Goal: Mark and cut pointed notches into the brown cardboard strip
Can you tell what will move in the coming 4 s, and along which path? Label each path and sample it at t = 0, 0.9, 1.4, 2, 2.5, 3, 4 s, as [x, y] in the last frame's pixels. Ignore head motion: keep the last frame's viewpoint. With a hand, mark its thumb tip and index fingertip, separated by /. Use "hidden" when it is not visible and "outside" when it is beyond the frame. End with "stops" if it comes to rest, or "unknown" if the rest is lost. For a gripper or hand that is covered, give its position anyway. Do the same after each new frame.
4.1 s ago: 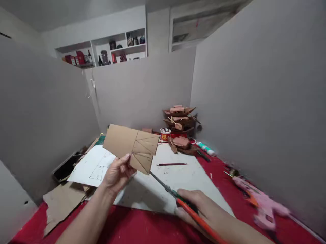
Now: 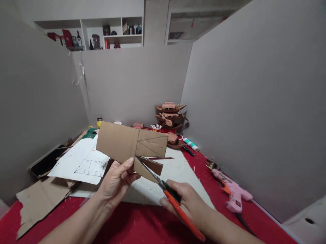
brown cardboard strip with drawn triangles: [131, 147] [133, 149] [131, 148] [135, 149] [138, 144] [124, 170] [136, 152]
large scissors with orange and green handles: [164, 188] [163, 189] [164, 190] [166, 189] [168, 181] [168, 182] [168, 186]
left hand: [135, 159]/[135, 159] [131, 157]/[132, 154] [132, 157]/[131, 156] [131, 158]/[129, 156] [140, 164]/[140, 182] [114, 147]/[120, 154] [135, 165]/[135, 146]
right hand: [161, 201]/[171, 201] [160, 201]/[171, 202] [159, 203]/[170, 205] [162, 198]/[171, 199] [164, 191]/[177, 195] unknown

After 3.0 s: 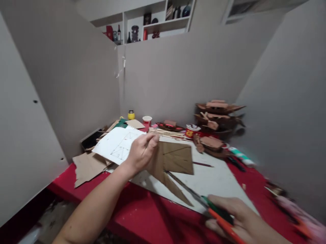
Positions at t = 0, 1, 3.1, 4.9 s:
brown cardboard strip with drawn triangles: [166, 160] [178, 146] [191, 153] [166, 136]
left hand: [158, 136]/[162, 144] [178, 158]/[176, 140] [190, 166]/[188, 162] [167, 148]/[163, 148]

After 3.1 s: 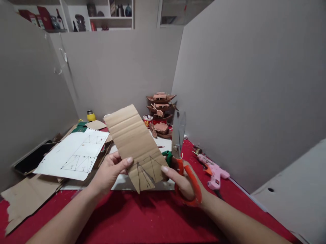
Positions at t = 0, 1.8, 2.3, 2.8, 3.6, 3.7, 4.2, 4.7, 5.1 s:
brown cardboard strip with drawn triangles: [135, 146] [110, 137] [110, 139] [102, 134] [109, 135] [113, 137] [122, 141] [121, 140] [117, 138]
left hand: [134, 159]/[135, 155] [110, 150]/[112, 149] [113, 152]/[111, 149] [104, 143]/[105, 144] [104, 143]/[107, 138] [106, 144]/[109, 140] [113, 149]/[117, 146] [113, 149]/[117, 146] [114, 149]/[114, 152]

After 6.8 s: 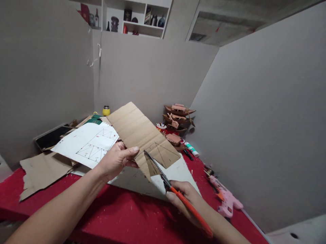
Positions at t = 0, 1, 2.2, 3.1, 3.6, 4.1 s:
brown cardboard strip with drawn triangles: [142, 138] [144, 141] [148, 142] [137, 130] [149, 142] [147, 140]
left hand: [142, 150]/[143, 149] [142, 150]/[143, 150] [139, 149]/[142, 147] [133, 143]/[132, 141] [140, 153]/[139, 154] [144, 154]/[144, 152]
right hand: [164, 193]/[173, 201] [165, 195]/[177, 205] [167, 199]/[172, 203] [161, 198]/[164, 201] unknown

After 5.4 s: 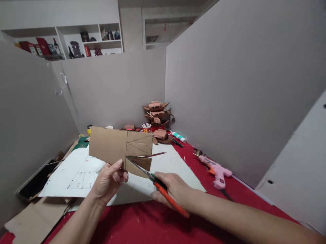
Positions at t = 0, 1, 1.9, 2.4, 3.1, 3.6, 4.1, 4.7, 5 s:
brown cardboard strip with drawn triangles: [121, 148] [123, 149] [119, 149] [123, 154] [136, 159] [135, 163] [102, 151] [100, 150] [104, 151]
large scissors with orange and green handles: [155, 181] [155, 181] [151, 174] [155, 165] [166, 174] [164, 178] [159, 170] [151, 187] [151, 188]
left hand: [123, 161]/[116, 178] [125, 165]/[121, 164] [115, 161]/[111, 168] [126, 163]/[128, 165] [139, 170]/[141, 169] [136, 168]/[137, 166] [106, 156]/[106, 152] [103, 157]/[103, 153] [106, 158]/[105, 155]
right hand: [151, 194]/[158, 189] [149, 190]/[160, 189] [149, 182]/[158, 179] [153, 173]/[151, 187] [153, 173]/[159, 193] [150, 181]/[158, 205] [158, 173]/[155, 188] [157, 194]/[157, 213] [152, 203]/[164, 204]

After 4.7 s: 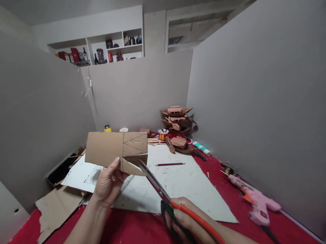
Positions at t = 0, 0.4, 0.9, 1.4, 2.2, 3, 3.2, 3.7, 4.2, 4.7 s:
brown cardboard strip with drawn triangles: [118, 150] [121, 152] [121, 153] [129, 160] [132, 161] [133, 164] [134, 165] [138, 168] [113, 150] [118, 151]
large scissors with orange and green handles: [168, 199] [167, 201] [172, 195] [172, 198] [169, 205] [168, 207] [168, 207] [169, 205] [172, 197] [171, 200]
left hand: [120, 158]/[120, 154] [122, 159]/[122, 155] [124, 162]/[122, 164] [130, 167]/[128, 154] [129, 169]/[128, 150] [128, 171]/[130, 154] [128, 172]/[131, 154] [127, 173]/[132, 156] [117, 158]/[118, 162] [122, 161]/[124, 163]
right hand: [175, 209]/[172, 230] [168, 218]/[181, 222] [172, 210]/[188, 212] [171, 214]/[186, 218] [169, 218]/[187, 230] [171, 222]/[184, 229] [169, 220]/[183, 227] [166, 222]/[183, 222] [170, 211]/[183, 216] [174, 212]/[183, 226]

